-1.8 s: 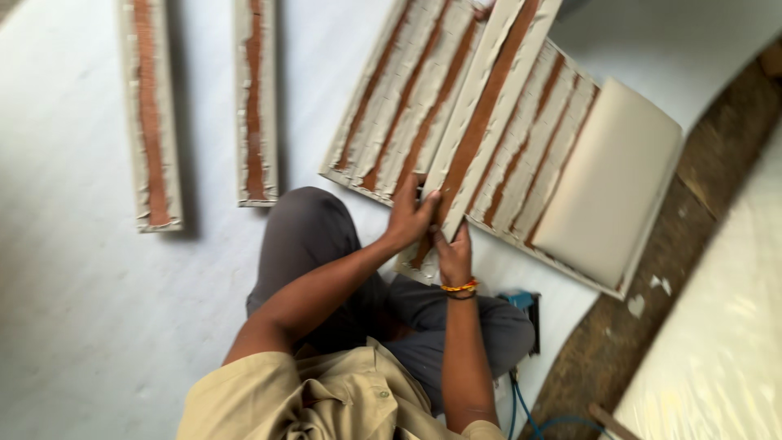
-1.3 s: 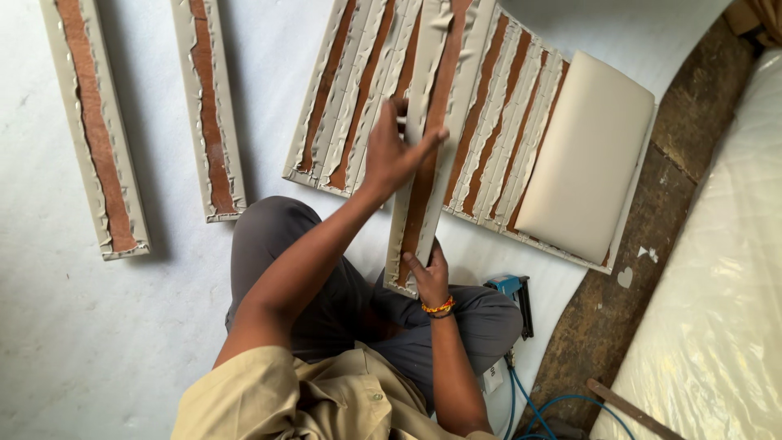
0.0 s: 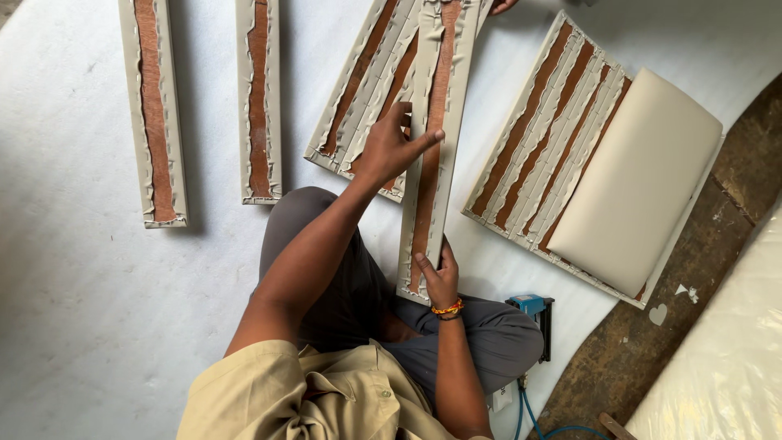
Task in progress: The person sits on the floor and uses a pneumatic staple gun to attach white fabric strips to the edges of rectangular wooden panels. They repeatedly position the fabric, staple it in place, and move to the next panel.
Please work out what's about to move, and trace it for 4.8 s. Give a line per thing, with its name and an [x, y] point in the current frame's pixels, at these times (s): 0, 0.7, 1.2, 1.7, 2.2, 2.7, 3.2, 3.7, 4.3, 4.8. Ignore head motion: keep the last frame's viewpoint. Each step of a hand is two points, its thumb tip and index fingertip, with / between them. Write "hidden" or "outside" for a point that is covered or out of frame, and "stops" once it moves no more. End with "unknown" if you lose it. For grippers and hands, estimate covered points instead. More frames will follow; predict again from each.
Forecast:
upholstered wooden slat: [435, 128] [448, 127] [439, 125] [447, 119] [457, 121] [456, 121] [465, 176] [462, 139] [466, 123] [469, 101]
panel of joined upholstered slats: [379, 79] [379, 79] [379, 79] [379, 79] [379, 79] [379, 79] [382, 66] [417, 66] [416, 66] [426, 61]
left hand: [436, 131]/[411, 112] [430, 126]/[421, 126] [426, 119]/[417, 120] [425, 129]/[422, 130] [430, 132]/[427, 132] [430, 128]/[428, 131] [424, 134]/[413, 114] [396, 120]/[372, 65] [389, 136]/[361, 69] [403, 159]/[408, 97]
right hand: [419, 254]/[430, 232] [423, 255]/[436, 234] [427, 248]/[450, 229] [433, 247]/[457, 229] [436, 249]/[458, 230] [436, 251]/[447, 236] [435, 238]/[439, 230] [435, 183]/[438, 188] [439, 175]/[446, 179] [447, 153]/[450, 158]

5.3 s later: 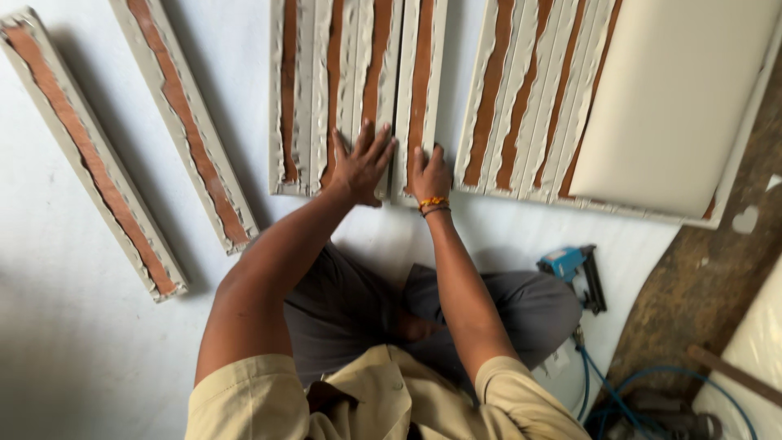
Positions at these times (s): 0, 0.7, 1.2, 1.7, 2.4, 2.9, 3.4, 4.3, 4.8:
upholstered wooden slat: [422, 76] [416, 120] [417, 125] [417, 125] [416, 117] [416, 105] [418, 93] [412, 122] [412, 122]
panel of joined upholstered slats: [335, 67] [331, 103] stops
blue pneumatic staple gun: [572, 268] [572, 268] [572, 268] [572, 268] [572, 268] [572, 268] [572, 268] [576, 277] [671, 253]
left hand: [379, 212]/[395, 140] [379, 208]/[391, 139] [380, 209]/[393, 140] [390, 213]/[394, 141] [391, 217]/[398, 144] [388, 216]/[401, 147] [386, 214]/[403, 147] [389, 219]/[406, 150] [395, 217]/[412, 150]
right hand: [415, 143]/[428, 143] [417, 142]/[429, 147] [417, 145]/[431, 151] [418, 145]/[431, 150] [416, 150]/[431, 152] [415, 150]/[429, 157] [413, 153]/[435, 157] [566, 295]/[583, 290] [653, 291]/[655, 287]

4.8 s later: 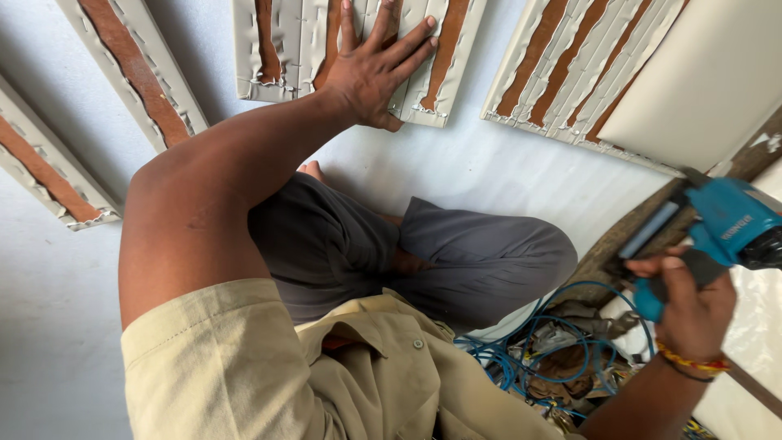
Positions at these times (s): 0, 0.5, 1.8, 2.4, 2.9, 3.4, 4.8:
blue pneumatic staple gun: [709, 238] [433, 162] [435, 158] [483, 178] [521, 147] outside outside
left hand: [395, 131]/[434, 42] [401, 129]/[443, 41] [414, 123]/[449, 47] [403, 134]/[444, 45] [437, 69]/outside outside outside
right hand: [663, 263]/[664, 258] [420, 180]/[424, 177] [421, 180]/[424, 170] [471, 199]/[479, 180] [504, 169]/[514, 149] [543, 0]/outside outside

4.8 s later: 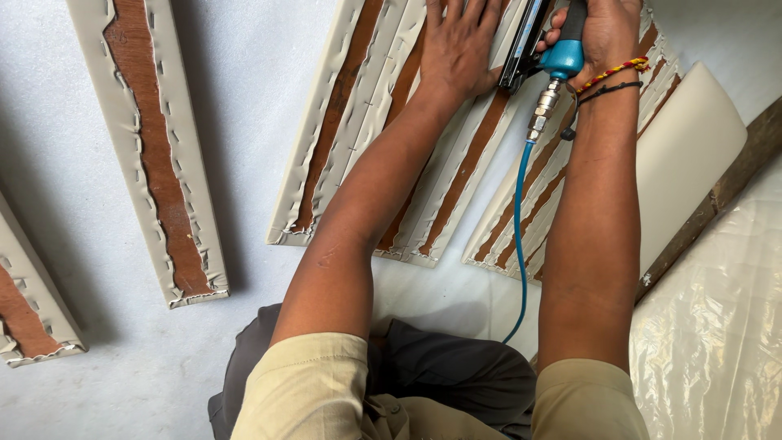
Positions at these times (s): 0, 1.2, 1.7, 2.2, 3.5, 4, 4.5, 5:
blue pneumatic staple gun: [556, 22] [544, 59] [536, 61] [556, 85] [497, 161] [494, 171] [466, 219] [467, 241]
right hand: outside [551, 44]/[541, 61] [543, 46]/[538, 61] [552, 88]/[541, 97] [492, 165]/[490, 173] [489, 175]/[485, 179] [461, 224]/[457, 223] [461, 244]/[457, 241]

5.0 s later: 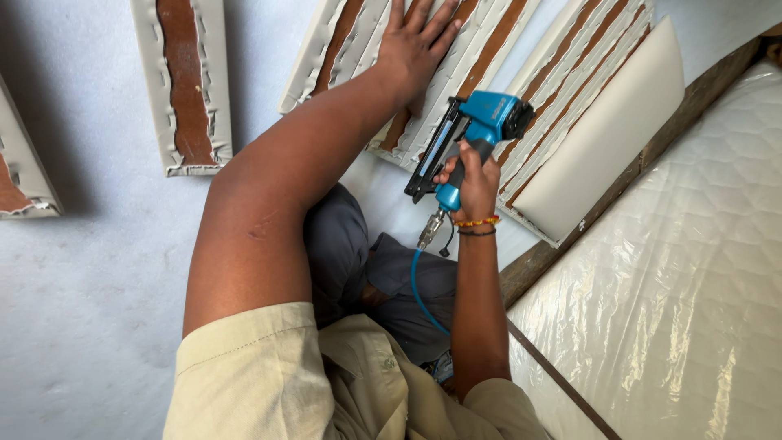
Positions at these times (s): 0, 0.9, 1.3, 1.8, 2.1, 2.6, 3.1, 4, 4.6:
upholstered wooden slat: [183, 51] [183, 51] [183, 51] [183, 51] [183, 51] outside outside [655, 219] [581, 189]
blue pneumatic staple gun: [473, 137] [438, 158] [439, 159] [551, 243] [511, 262] [474, 245] [483, 257] stops
left hand: [405, 113]/[457, 17] [399, 107]/[458, 17] [398, 108]/[455, 17] [417, 91]/[446, 9] [295, 4]/outside [226, 64]/outside [247, 64]/[148, 7] [450, 232]/[442, 184] [410, 235]/[416, 188]
right hand: [464, 143]/[457, 143] [427, 169]/[425, 166] [427, 173]/[426, 171] [536, 257]/[541, 253] [497, 272]/[506, 265] [449, 259]/[453, 253] [502, 258]/[507, 254] [462, 215]/[482, 188] [445, 202]/[459, 185]

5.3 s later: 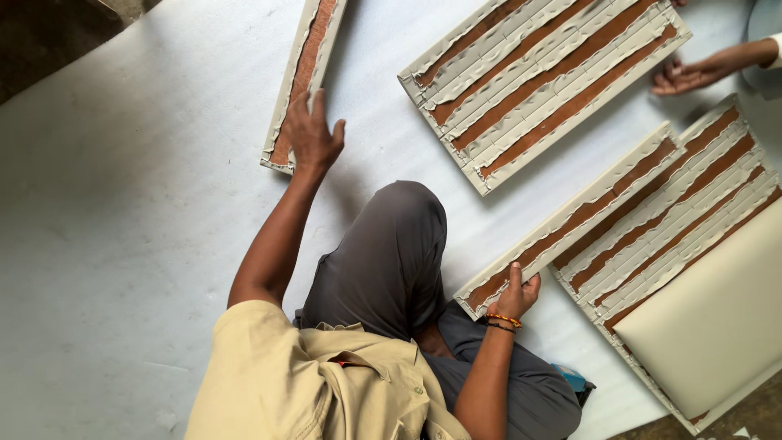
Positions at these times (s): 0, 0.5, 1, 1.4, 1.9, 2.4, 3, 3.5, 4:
panel of joined upholstered slats: [519, 59] [527, 55] [488, 86] [493, 91] stops
upholstered wooden slat: [574, 222] [562, 212] [597, 172] [599, 164] [593, 164] [594, 159] [598, 146] [590, 154] [573, 177]
left hand: [345, 121]/[325, 90] [467, 57]/[441, 25] [412, 122]/[393, 104] [481, 165]/[489, 123] [511, 203]/[551, 140] [512, 203]/[551, 140] [514, 204]/[549, 141] [516, 201]/[550, 139] [507, 204]/[527, 148]
right hand: [516, 265]/[526, 257] [514, 251]/[523, 247] [520, 222]/[535, 221] [519, 221]/[528, 222] [521, 224]/[532, 221] [520, 221]/[535, 219] [521, 201]/[542, 199] [521, 195]/[547, 194] [524, 196]/[548, 194]

